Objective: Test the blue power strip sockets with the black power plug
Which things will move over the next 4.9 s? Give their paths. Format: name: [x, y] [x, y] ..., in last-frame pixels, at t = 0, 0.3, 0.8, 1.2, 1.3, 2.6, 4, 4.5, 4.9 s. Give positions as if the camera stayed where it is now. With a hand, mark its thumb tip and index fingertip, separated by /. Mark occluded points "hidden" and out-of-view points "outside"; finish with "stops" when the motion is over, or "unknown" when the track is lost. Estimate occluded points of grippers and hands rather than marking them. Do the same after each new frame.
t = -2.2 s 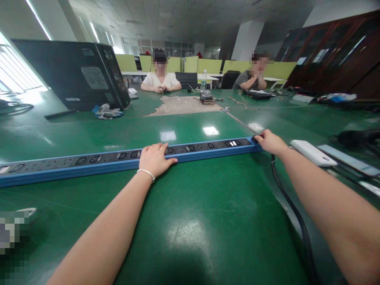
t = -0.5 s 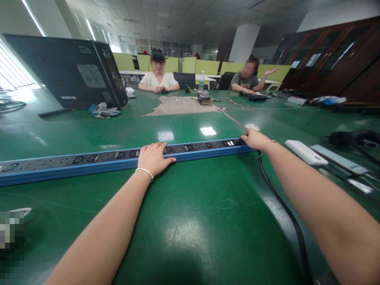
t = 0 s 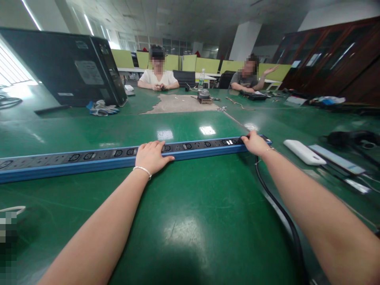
black power plug with cable: [242, 140] [243, 140] [242, 130] [219, 141] [218, 141] [218, 142] [182, 145] [175, 149] [178, 148]
right hand: [242, 138]/[246, 138] [242, 137]/[246, 138] [244, 127]/[245, 131] [220, 136]/[220, 139] [219, 136]/[219, 139] [219, 137]/[220, 139] [181, 139]/[181, 142] [171, 145]/[175, 140] unknown

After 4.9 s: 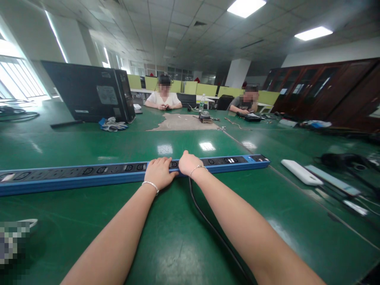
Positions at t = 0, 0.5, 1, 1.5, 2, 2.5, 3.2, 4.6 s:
black power plug with cable: [184, 164] [188, 163] [188, 162] [187, 163] [157, 156] [146, 162] [147, 165] [112, 166]
left hand: [178, 172]/[173, 160] [184, 157]/[179, 153] [189, 160]/[188, 161] [188, 162]/[185, 159] [163, 151]/[158, 148] [154, 160]/[149, 158] [155, 162]/[150, 160] [118, 165]/[112, 164]

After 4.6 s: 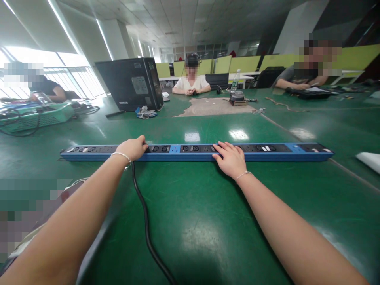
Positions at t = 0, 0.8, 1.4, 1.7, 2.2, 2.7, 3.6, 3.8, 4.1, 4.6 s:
black power plug with cable: [142, 146] [164, 140] [172, 147] [172, 147] [201, 144] [205, 146] [212, 146] stops
left hand: [147, 146]/[143, 145] [166, 137]/[163, 137] [177, 145]/[173, 143] [178, 145]/[173, 144] [202, 140]/[198, 140] [209, 142]/[204, 138] [216, 144]/[213, 141] [218, 144]/[213, 141] [216, 144]/[209, 139] [213, 144]/[207, 143]

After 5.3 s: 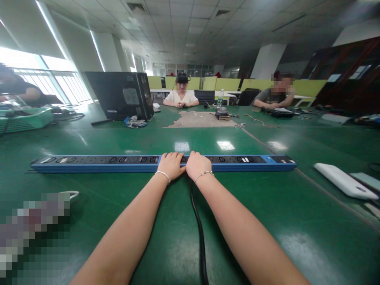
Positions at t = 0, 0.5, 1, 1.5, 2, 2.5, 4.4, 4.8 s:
black power plug with cable: [195, 160] [193, 152] [234, 155] [233, 157] [243, 148] [263, 155] hidden [268, 158]
right hand: [192, 158]/[191, 157] [191, 150]/[191, 148] [237, 153]/[233, 151] [232, 156]/[230, 155] [245, 148]/[243, 144] [265, 154]/[261, 152] unknown

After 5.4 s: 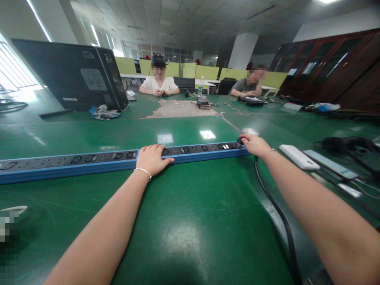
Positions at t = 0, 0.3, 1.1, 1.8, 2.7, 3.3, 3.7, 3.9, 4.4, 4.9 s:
black power plug with cable: [241, 141] [239, 142] [237, 145] [215, 144] [217, 136] [178, 149] stops
right hand: [242, 140]/[238, 139] [239, 141]/[236, 139] [240, 141]/[237, 140] [217, 142]/[213, 141] [218, 136]/[214, 135] [178, 144]/[175, 146] [175, 145]/[176, 146] [174, 147]/[174, 147] [176, 145]/[177, 147] [173, 149]/[174, 148]

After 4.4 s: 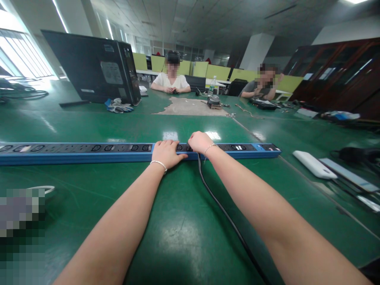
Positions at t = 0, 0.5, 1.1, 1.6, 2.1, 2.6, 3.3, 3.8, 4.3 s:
black power plug with cable: [192, 146] [190, 147] [193, 148] [193, 147] [192, 148] [192, 147] [190, 139] [154, 139] [157, 146]
left hand: [187, 155]/[179, 143] [185, 154]/[179, 143] [193, 151]/[196, 143] [192, 148]/[196, 144] [191, 148]/[195, 144] [191, 148]/[195, 144] [191, 139]/[193, 134] [159, 141]/[161, 135] [162, 148]/[164, 143]
right hand: [190, 142]/[190, 144] [188, 145]/[188, 145] [207, 147]/[204, 143] stops

